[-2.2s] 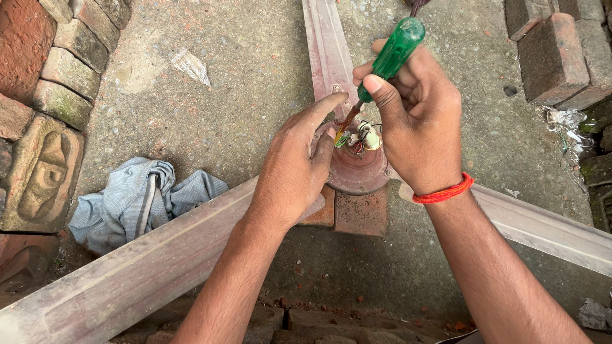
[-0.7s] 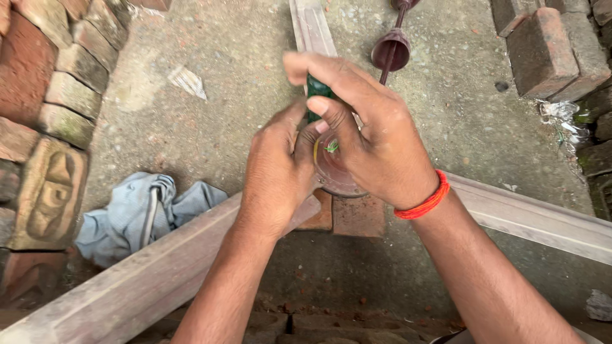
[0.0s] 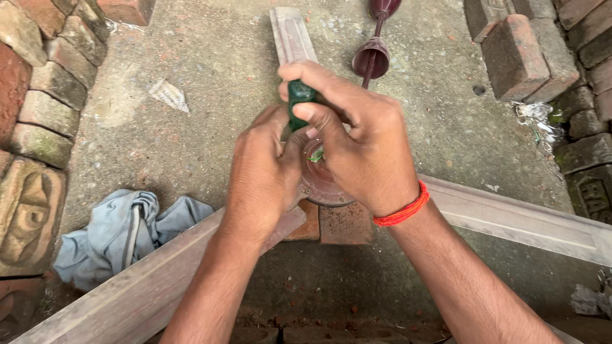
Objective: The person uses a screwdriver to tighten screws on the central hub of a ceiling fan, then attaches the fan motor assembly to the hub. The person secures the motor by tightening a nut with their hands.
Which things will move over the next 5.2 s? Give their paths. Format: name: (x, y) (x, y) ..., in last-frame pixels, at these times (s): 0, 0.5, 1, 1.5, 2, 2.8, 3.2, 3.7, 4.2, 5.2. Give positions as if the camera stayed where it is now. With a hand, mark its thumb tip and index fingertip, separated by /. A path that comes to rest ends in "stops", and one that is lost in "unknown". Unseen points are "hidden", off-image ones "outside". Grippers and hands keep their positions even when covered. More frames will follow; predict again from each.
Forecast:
green-handled screwdriver: (300, 115) (303, 117) (304, 114) (308, 107) (313, 111) (312, 112) (312, 114) (317, 114) (308, 115) (307, 115)
left hand: (309, 133)/(314, 110) (312, 135)/(308, 113) (313, 134)/(304, 111) (313, 128)/(320, 120) (306, 125)/(311, 106) (309, 144)/(308, 134) (315, 145)/(309, 132) (311, 128)/(321, 116) (301, 126)/(306, 114) (296, 132)/(302, 121)
right hand: (295, 106)/(285, 71) (297, 103)/(292, 63) (262, 46)/(238, 65) (270, 40)/(309, 108) (302, 14)/(309, 83) (317, 11)/(296, 74) (323, 9)/(303, 71) (293, 39)/(252, 68) (264, 28)/(307, 93) (296, 18)/(288, 84)

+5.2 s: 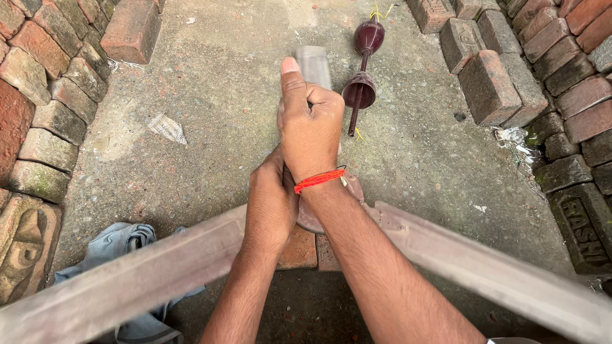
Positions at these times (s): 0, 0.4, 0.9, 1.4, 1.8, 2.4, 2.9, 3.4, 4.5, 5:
green-handled screwdriver: (302, 148) (308, 154) (296, 154) (294, 151) (289, 157) (249, 167) (233, 179) (235, 176) (248, 170) (298, 173)
dusty maroon three-blade ceiling fan: (327, 201) (319, 203) (314, 202) (314, 202) (314, 202) (314, 202) (314, 202) (318, 199) (324, 197) (316, 206)
left hand: (292, 163)/(297, 152) (289, 174)/(296, 145) (288, 168)/(293, 158) (277, 168)/(283, 146) (280, 163)/(282, 146) (262, 160)/(264, 149) (248, 194)/(243, 170) (272, 192)/(273, 176) (279, 190)/(274, 174) (289, 193)/(289, 184)
right hand: (290, 68)/(284, 122) (307, 80)/(309, 129) (272, 97)/(280, 142) (274, 84)/(277, 133) (278, 85)/(281, 134) (211, 111)/(187, 118) (156, 161)/(200, 199) (180, 143)/(208, 177) (191, 136)/(223, 169) (253, 167)/(280, 187)

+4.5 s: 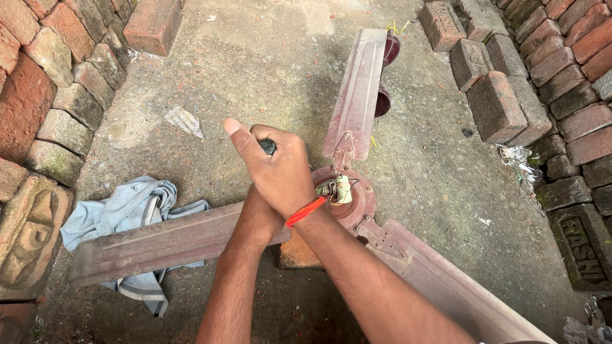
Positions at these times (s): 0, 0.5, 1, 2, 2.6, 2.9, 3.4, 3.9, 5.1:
green-handled screwdriver: (275, 167) (325, 174) (397, 189) (437, 205) (431, 207) (430, 196) (418, 207) (436, 204) (459, 209)
dusty maroon three-blade ceiling fan: (339, 200) (333, 209) (353, 213) (349, 209) stops
left hand: (299, 189)/(294, 173) (312, 193)/(311, 184) (391, 198)/(386, 183) (427, 217)/(424, 198) (422, 219)/(407, 173) (458, 167)/(441, 139) (425, 138)/(415, 138) (460, 151)/(446, 144) (494, 156)/(480, 152)
right hand: (233, 130)/(256, 164) (290, 164)/(309, 186) (390, 164)/(390, 184) (423, 182)/(433, 202) (458, 192)/(444, 167) (436, 182)/(427, 158) (420, 167)/(414, 137) (429, 183)/(435, 143) (442, 184)/(462, 149)

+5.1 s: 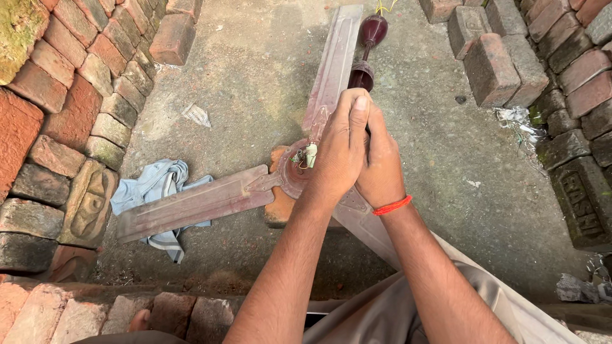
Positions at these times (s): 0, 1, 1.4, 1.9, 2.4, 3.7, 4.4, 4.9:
green-handled screwdriver: (359, 148) (361, 141) (354, 207) (360, 147) (360, 144) (358, 152) (362, 144) (348, 138)
left hand: (360, 99)/(370, 101) (359, 100)/(371, 103) (343, 141)/(351, 129) (357, 97)/(367, 95) (355, 100)/(367, 105) (353, 104)/(368, 111) (347, 102)/(364, 107) (342, 149)/(344, 126)
right hand: (347, 131)/(359, 101) (349, 133)/(362, 103) (341, 172)/(339, 140) (352, 130)/(361, 106) (346, 133)/(358, 104) (346, 135)/(354, 110) (349, 136)/(350, 107) (347, 118)/(342, 99)

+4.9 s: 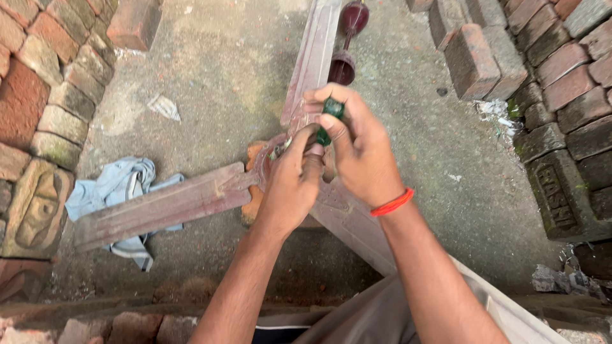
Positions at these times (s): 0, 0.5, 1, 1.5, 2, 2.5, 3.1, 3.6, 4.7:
green-handled screwdriver: (323, 139) (309, 139) (314, 137) (304, 139) (307, 140) (314, 141) (310, 140) (318, 128) (320, 130)
left hand: (317, 150)/(319, 124) (313, 150)/(311, 136) (314, 151)/(312, 136) (306, 150)/(306, 146) (304, 154)/(308, 143) (319, 148)/(317, 137) (313, 147)/(312, 136) (325, 132)/(323, 124) (327, 133)/(324, 124)
right hand: (320, 118)/(315, 95) (300, 125)/(302, 99) (307, 133)/(309, 99) (294, 134)/(305, 103) (297, 134)/(307, 105) (311, 132)/(318, 100) (306, 132)/(310, 97) (316, 120)/(319, 81) (323, 121)/(320, 90)

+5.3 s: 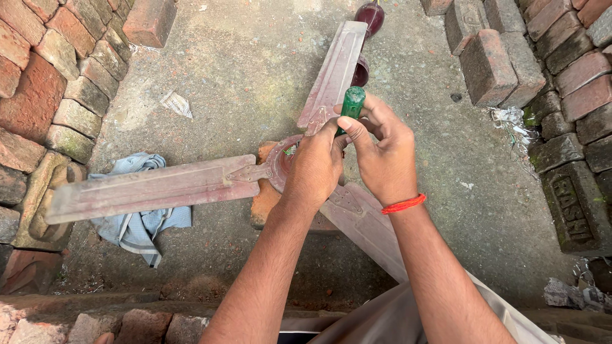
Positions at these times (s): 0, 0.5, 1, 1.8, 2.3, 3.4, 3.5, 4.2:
green-handled screwdriver: (343, 130) (347, 130) (352, 137) (355, 136) (334, 148) (364, 127) (370, 133) (375, 148)
left hand: (344, 138)/(344, 123) (348, 143)/(347, 137) (322, 147)/(322, 138) (311, 164)/(309, 149) (297, 165)/(305, 158) (311, 124)/(304, 138) (311, 124)/(306, 139) (321, 132)/(309, 133)
right hand: (343, 121)/(348, 95) (351, 117)/(349, 96) (361, 111)/(362, 92) (412, 107)/(430, 100) (388, 130)/(402, 122) (371, 157)/(375, 155) (376, 165)/(381, 163) (368, 188)/(381, 173)

